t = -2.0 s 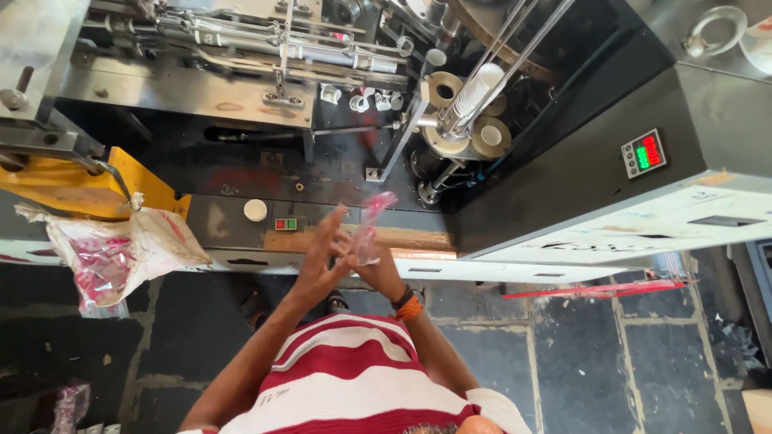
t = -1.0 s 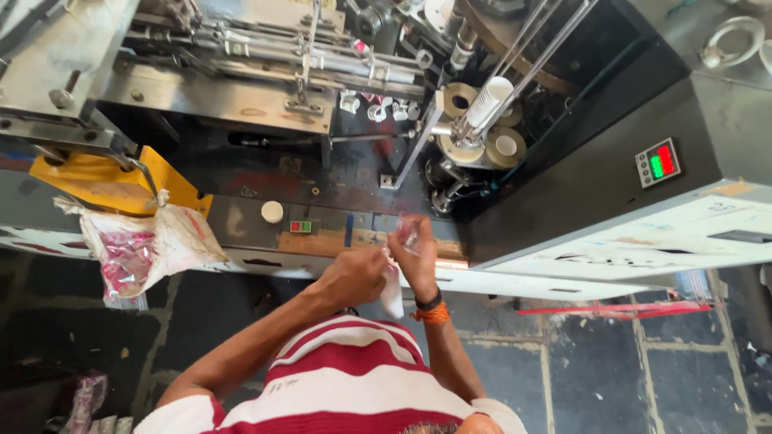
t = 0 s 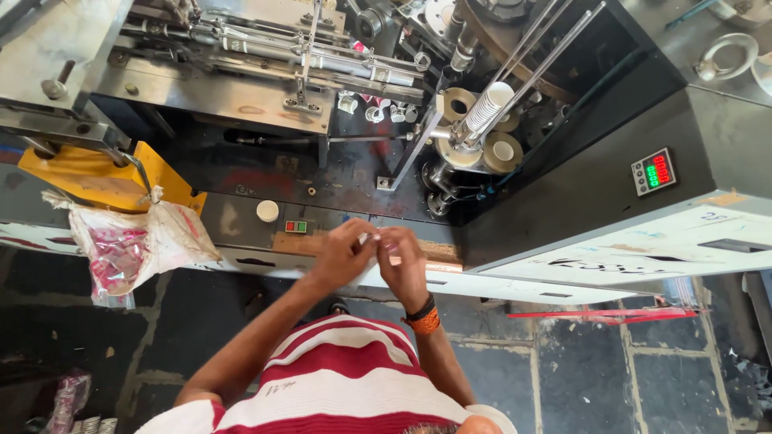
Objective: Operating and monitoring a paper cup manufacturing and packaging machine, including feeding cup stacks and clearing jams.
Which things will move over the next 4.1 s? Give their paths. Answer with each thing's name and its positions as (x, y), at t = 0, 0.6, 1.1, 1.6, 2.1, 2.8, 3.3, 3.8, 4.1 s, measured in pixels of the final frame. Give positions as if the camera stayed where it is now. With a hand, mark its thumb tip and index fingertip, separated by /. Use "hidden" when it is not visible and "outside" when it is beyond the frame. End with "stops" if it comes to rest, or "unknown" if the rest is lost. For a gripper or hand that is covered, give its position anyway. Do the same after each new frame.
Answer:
cup stack in clear plastic sleeve with pink print: (382, 259) (385, 287) (378, 267) (451, 398) hidden hidden hidden hidden hidden
single white paper cup: (267, 211) (267, 211) (267, 211) (273, 209) (284, 242) (407, 171) hidden hidden hidden
stack of white paper cups: (489, 108) (489, 108) (489, 108) (489, 108) (503, 77) (459, 144) (454, 201) (434, 243) (454, 244)
left hand: (375, 242)/(375, 234) (372, 239)/(375, 231) (364, 274)/(364, 258) (287, 225)/(275, 200) (294, 243)/(274, 234) (439, 199)/(426, 142) (430, 222)/(436, 189) (419, 226)/(430, 206) (413, 220)/(424, 199)
right hand: (379, 243)/(381, 237) (376, 248)/(382, 243) (389, 280)/(390, 255) (437, 270)/(442, 271) (477, 107)/(518, 74) (453, 174)/(495, 143) (432, 218)/(455, 193) (448, 250)/(446, 231) (430, 243)/(429, 228)

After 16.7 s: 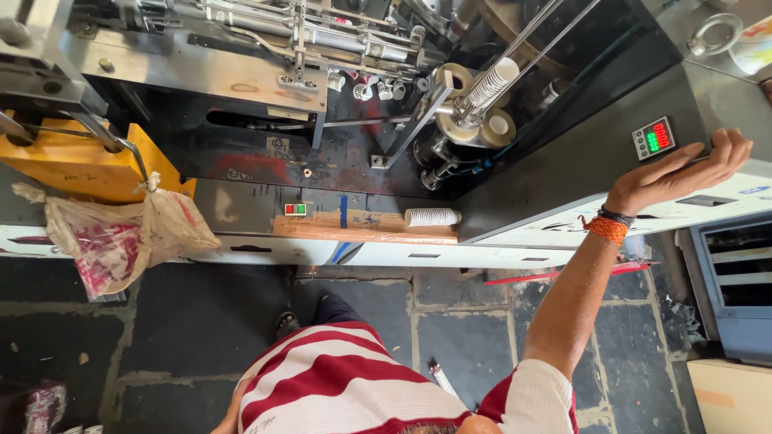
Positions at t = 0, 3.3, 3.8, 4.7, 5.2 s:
stack of white paper cups: (491, 86) (491, 86) (491, 86) (508, 53) (550, 57)
right hand: (695, 147)/(713, 130) (688, 149)/(708, 133) (677, 148)/(706, 143) (473, 85)/(518, 53) (490, 93)/(512, 64)

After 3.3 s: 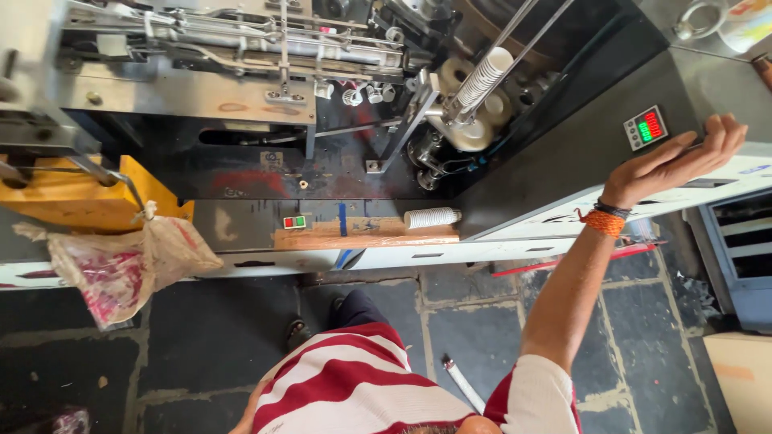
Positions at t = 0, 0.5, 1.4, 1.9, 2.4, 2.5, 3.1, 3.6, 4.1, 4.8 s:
stack of white paper cups: (432, 218) (432, 218) (432, 218) (432, 218) (432, 218) (432, 218) (454, 214) (458, 212) (449, 214) (443, 214)
stack of white paper cups: (484, 80) (484, 80) (496, 48) (538, 52) (372, 227) (382, 231) (398, 220) (399, 219) (393, 220) (388, 216)
right hand: (690, 133)/(710, 115) (677, 134)/(707, 126) (463, 83)/(506, 47) (479, 94)/(499, 62) (377, 238)/(373, 214) (390, 236)/(381, 217) (443, 226)/(436, 210) (436, 224)/(429, 206) (405, 220)/(401, 208) (374, 223)/(367, 205)

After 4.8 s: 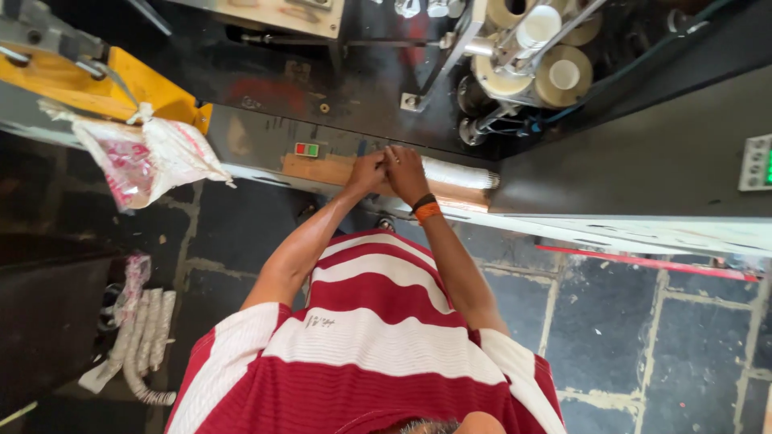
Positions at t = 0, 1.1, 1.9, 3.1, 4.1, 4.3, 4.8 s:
left hand: (391, 161)/(393, 154) (333, 224)/(331, 222) (331, 267)/(324, 266) (272, 151)/(265, 164) (267, 160)/(263, 175) stops
right hand: (393, 169)/(390, 147) (431, 227)/(434, 226) (435, 247)/(440, 247) outside outside (369, 20)/(351, 31) (343, 111)/(353, 119)

